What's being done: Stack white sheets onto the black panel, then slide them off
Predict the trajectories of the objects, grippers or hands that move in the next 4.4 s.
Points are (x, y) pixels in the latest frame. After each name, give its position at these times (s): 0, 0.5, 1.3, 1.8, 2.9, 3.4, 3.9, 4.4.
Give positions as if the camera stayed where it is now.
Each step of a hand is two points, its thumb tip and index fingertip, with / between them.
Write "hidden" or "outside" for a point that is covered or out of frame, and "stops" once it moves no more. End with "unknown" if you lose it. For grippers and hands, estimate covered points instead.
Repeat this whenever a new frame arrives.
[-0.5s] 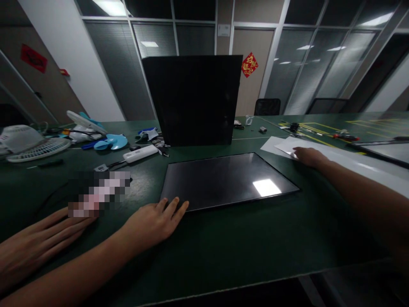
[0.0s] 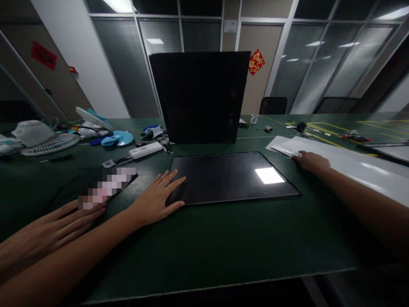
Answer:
white sheet: (342, 162) (311, 150) (239, 175) (239, 175) hidden hidden hidden hidden
white sheet: hidden (332, 161) (332, 161) (317, 154) (239, 176) (233, 176) stops
white sheet: hidden hidden hidden hidden (306, 155) (306, 155) (314, 156) (318, 156)
left hand: (181, 202)/(184, 179) (192, 190)/(185, 174) (187, 186)/(185, 176) (195, 202)/(191, 179) (194, 202)/(184, 170) (193, 203)/(191, 182) stops
right hand: (291, 156)/(299, 154) (279, 144)/(281, 139) (262, 156)/(259, 146) (300, 154)/(310, 153) (239, 197)/(225, 190) (273, 156)/(271, 146) (293, 156)/(298, 155) (286, 149)/(288, 146)

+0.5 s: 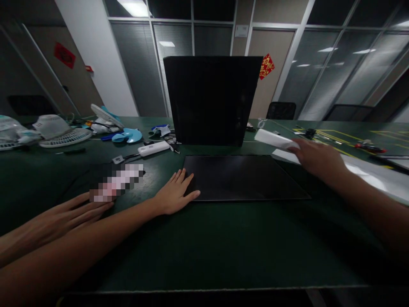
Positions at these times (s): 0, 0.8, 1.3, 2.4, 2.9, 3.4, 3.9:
white sheet: (323, 158) (246, 179) (246, 179) hidden hidden hidden hidden
white sheet: (345, 172) (345, 172) (328, 162) (247, 180) (241, 179) stops
white sheet: hidden hidden hidden (318, 163) (318, 163) (325, 164) (330, 164)
left hand: (199, 190)/(192, 174) (194, 186)/(192, 176) (201, 202)/(197, 179) (200, 202)/(191, 170) (199, 204)/(198, 182) stops
right hand: (289, 149)/(291, 145) (270, 161)/(267, 150) (309, 162)/(320, 161) (245, 201)/(231, 193) (281, 161)/(280, 151) (302, 163)/(307, 162) (295, 155)/(297, 153)

